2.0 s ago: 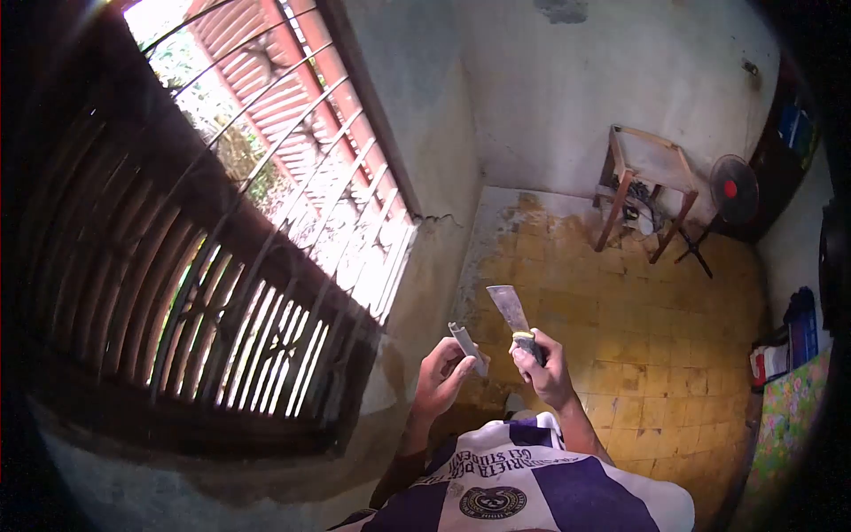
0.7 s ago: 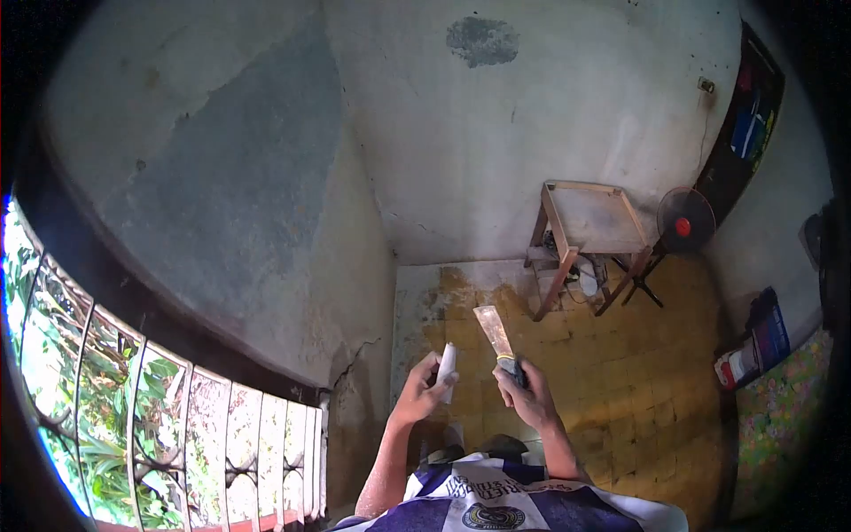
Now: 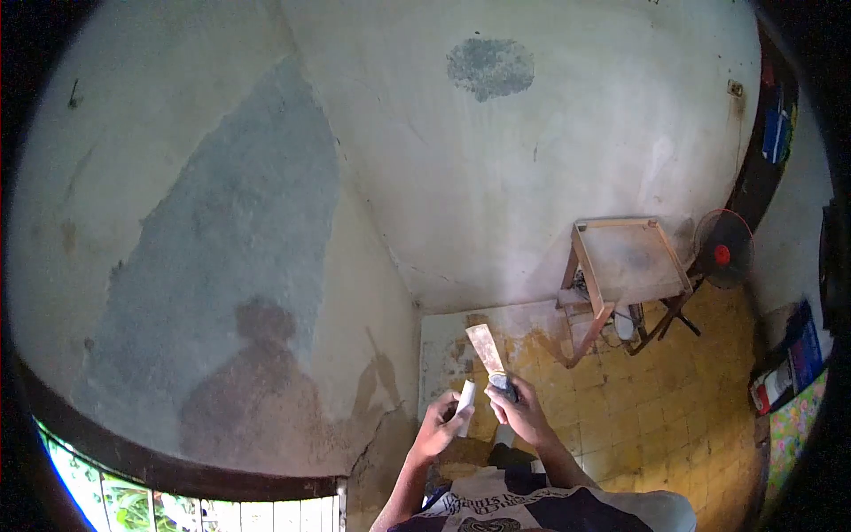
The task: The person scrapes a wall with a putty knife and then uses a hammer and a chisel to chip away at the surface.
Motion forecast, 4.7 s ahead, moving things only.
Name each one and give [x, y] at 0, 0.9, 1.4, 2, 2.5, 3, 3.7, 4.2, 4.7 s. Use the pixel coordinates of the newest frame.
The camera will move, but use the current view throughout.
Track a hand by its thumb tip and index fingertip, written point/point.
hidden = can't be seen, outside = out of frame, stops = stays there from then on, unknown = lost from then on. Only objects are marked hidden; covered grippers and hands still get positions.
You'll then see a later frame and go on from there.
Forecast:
metal putty knife with dark handle: [491, 358] [528, 220] [497, 164] [490, 101] [492, 64] [480, 76] [476, 73] [476, 87] [472, 79]
rolled gray sandpaper: [465, 403] [491, 260] [473, 187] [473, 136] [499, 69] [517, 87] [507, 84] [507, 95] [502, 88]
left hand: [471, 410]/[467, 410] [495, 265]/[492, 269] [472, 187]/[473, 190] [474, 134]/[473, 135] [499, 73]/[500, 65] [514, 90]/[509, 83] [507, 89]/[501, 81] [504, 97]/[498, 90] [499, 91]/[494, 84]
right hand: [491, 390]/[490, 391] [527, 242]/[527, 245] [499, 182]/[506, 176] [493, 112]/[498, 109] [505, 81]/[508, 73] [508, 98]/[511, 89] [500, 100]/[502, 98] [498, 111]/[501, 106] [495, 108]/[498, 102]

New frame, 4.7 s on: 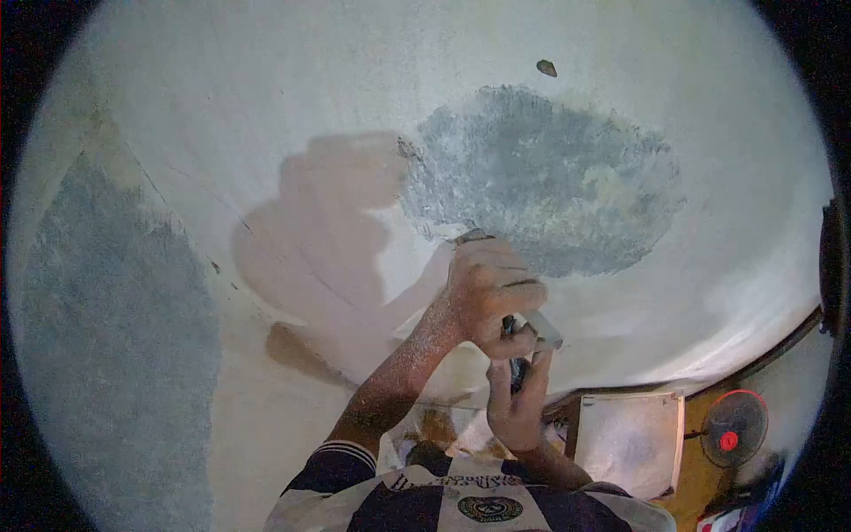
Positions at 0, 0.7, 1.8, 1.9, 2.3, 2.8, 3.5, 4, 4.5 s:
metal putty knife with dark handle: [472, 237] [473, 241] [422, 182] [426, 200] [435, 209] [419, 176] [406, 177] [404, 166] [408, 189]
rolled gray sandpaper: [541, 327] [539, 334] [522, 271] [517, 283] [528, 314] [502, 284] [479, 294] [480, 280] [473, 300]
left hand: [530, 329]/[525, 302] [520, 330]/[518, 307] [500, 278]/[489, 252] [497, 293]/[488, 269] [503, 319]/[502, 286] [476, 299]/[481, 261] [455, 295]/[449, 265] [455, 292]/[445, 261] [454, 290]/[441, 264]
right hand: [499, 362]/[517, 335] [486, 364]/[505, 338] [468, 316]/[483, 296] [467, 329]/[481, 309] [459, 341]/[468, 320] [442, 326]/[463, 296] [416, 328]/[439, 299] [415, 321]/[436, 291] [412, 322]/[419, 307]

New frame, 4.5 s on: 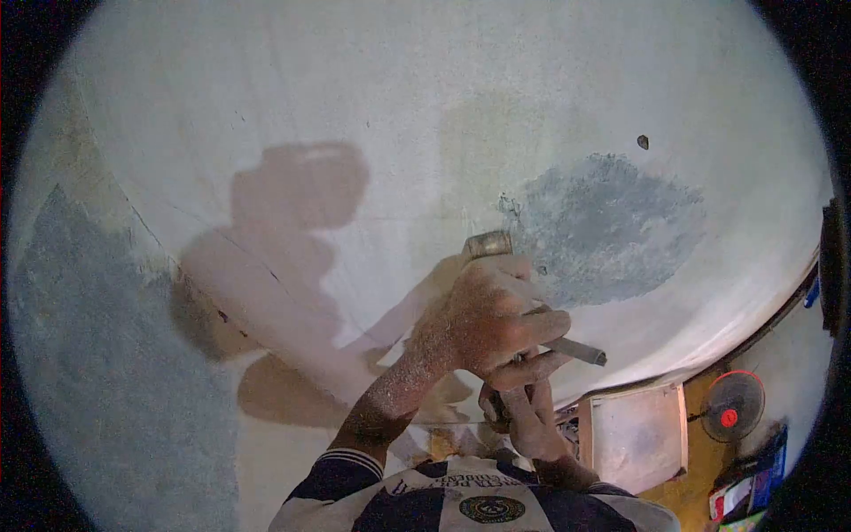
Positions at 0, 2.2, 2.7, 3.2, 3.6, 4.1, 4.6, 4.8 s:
metal putty knife with dark handle: [489, 246] [485, 237] [496, 209] [502, 211] [497, 209] [498, 204] [493, 217] [500, 198]
rolled gray sandpaper: [576, 350] hidden hidden [605, 310] [605, 311] [612, 295] [605, 305] [610, 293]
right hand: [507, 374]/[499, 357] [507, 354]/[475, 392] [516, 342]/[489, 393] [517, 341]/[492, 378] [525, 336]/[487, 368] [524, 328]/[505, 379] [530, 330]/[486, 364] [529, 324]/[485, 364]

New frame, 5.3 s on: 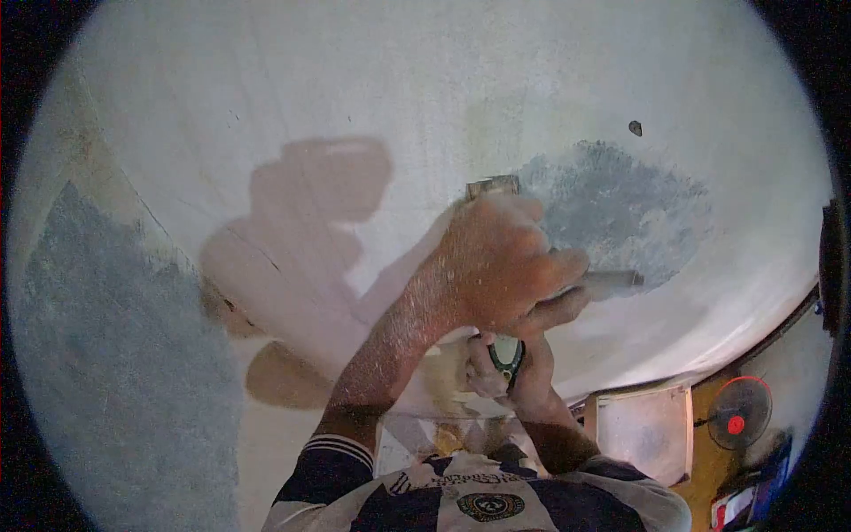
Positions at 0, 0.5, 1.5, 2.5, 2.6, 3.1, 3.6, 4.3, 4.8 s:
metal putty knife with dark handle: [493, 186] [487, 206] [492, 186] [479, 203] [480, 190] [475, 212] [475, 174] [482, 191] [486, 165]
rolled gray sandpaper: [608, 281] [599, 301] [607, 280] [589, 291] [600, 286] [579, 300] [602, 276] [590, 297] [606, 274]
left hand: [572, 301]/[545, 276] [571, 302]/[544, 277] [573, 295]/[544, 271] [560, 301]/[531, 282] [561, 301]/[530, 282] [554, 308]/[523, 288] [563, 300]/[530, 278] [555, 306]/[524, 282] [563, 295]/[534, 270]
right hand: [518, 316]/[481, 340] [516, 317]/[481, 344] [518, 310]/[482, 338] [502, 327]/[467, 349] [505, 326]/[469, 349] [498, 325]/[459, 359] [511, 308]/[467, 354] [496, 322]/[452, 349] [500, 309]/[458, 339]

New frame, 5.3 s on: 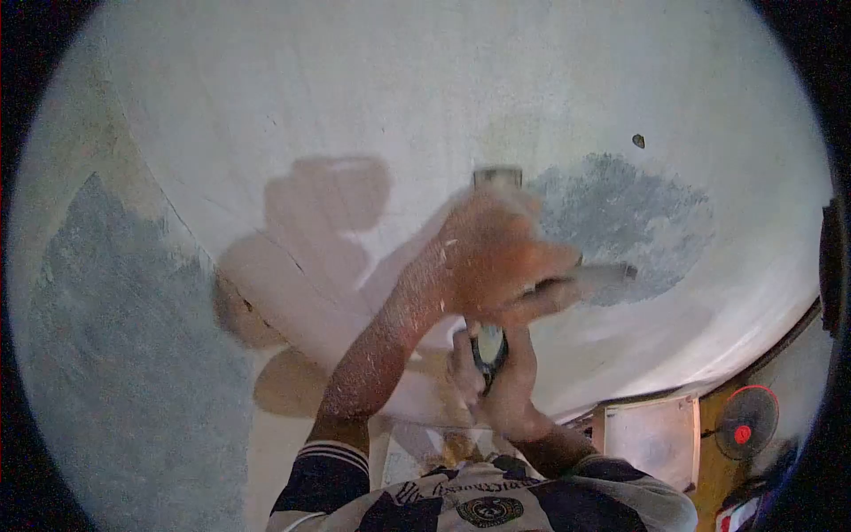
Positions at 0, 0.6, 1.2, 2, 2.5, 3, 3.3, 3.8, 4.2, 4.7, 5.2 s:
metal putty knife with dark handle: [499, 178] [504, 166] [507, 160] [501, 298] [508, 395] [510, 349] [523, 240] [534, 214] [531, 201] [518, 189] [513, 161]
rolled gray sandpaper: [600, 274] [610, 262] [612, 260] [567, 349] [541, 442] [550, 415] [596, 351] [613, 330] [616, 316] [606, 308] [608, 283]
left hand: [570, 288]/[537, 267] [578, 283]/[545, 262] [585, 271]/[551, 246] [562, 359]/[546, 344] [541, 448]/[543, 432] [547, 430]/[553, 409] [569, 373]/[556, 347] [568, 345]/[565, 316] [559, 329]/[549, 305] [554, 321]/[540, 297] [552, 317]/[535, 293]
right hand: [507, 301]/[467, 327] [519, 295]/[477, 319] [524, 289]/[481, 309] [516, 394]/[503, 397] [524, 458]/[533, 433] [511, 460]/[532, 421] [527, 402]/[564, 356] [550, 359]/[560, 355] [549, 356]/[563, 347] [530, 345]/[551, 327] [522, 343]/[539, 328]

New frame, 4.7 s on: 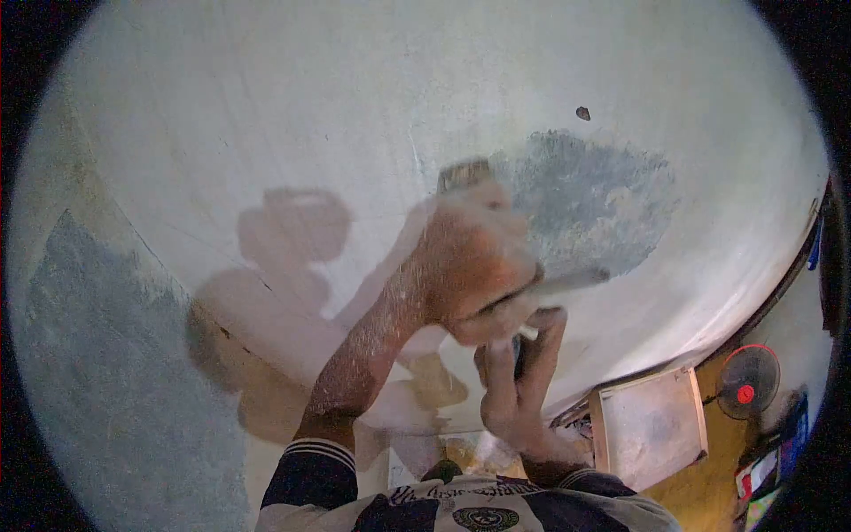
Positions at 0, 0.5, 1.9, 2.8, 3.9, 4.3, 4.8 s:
metal putty knife with dark handle: [465, 176] [456, 148] [468, 189] [490, 183] [493, 158] [492, 169] [492, 150]
rolled gray sandpaper: [572, 281] [569, 255] [566, 283] hidden hidden hidden [601, 248]
right hand: [498, 327]/[517, 308] [488, 325]/[504, 309] [499, 332]/[517, 308] [528, 322]/[539, 313] [534, 315]/[547, 302] [526, 315]/[539, 304] [528, 310]/[542, 296]

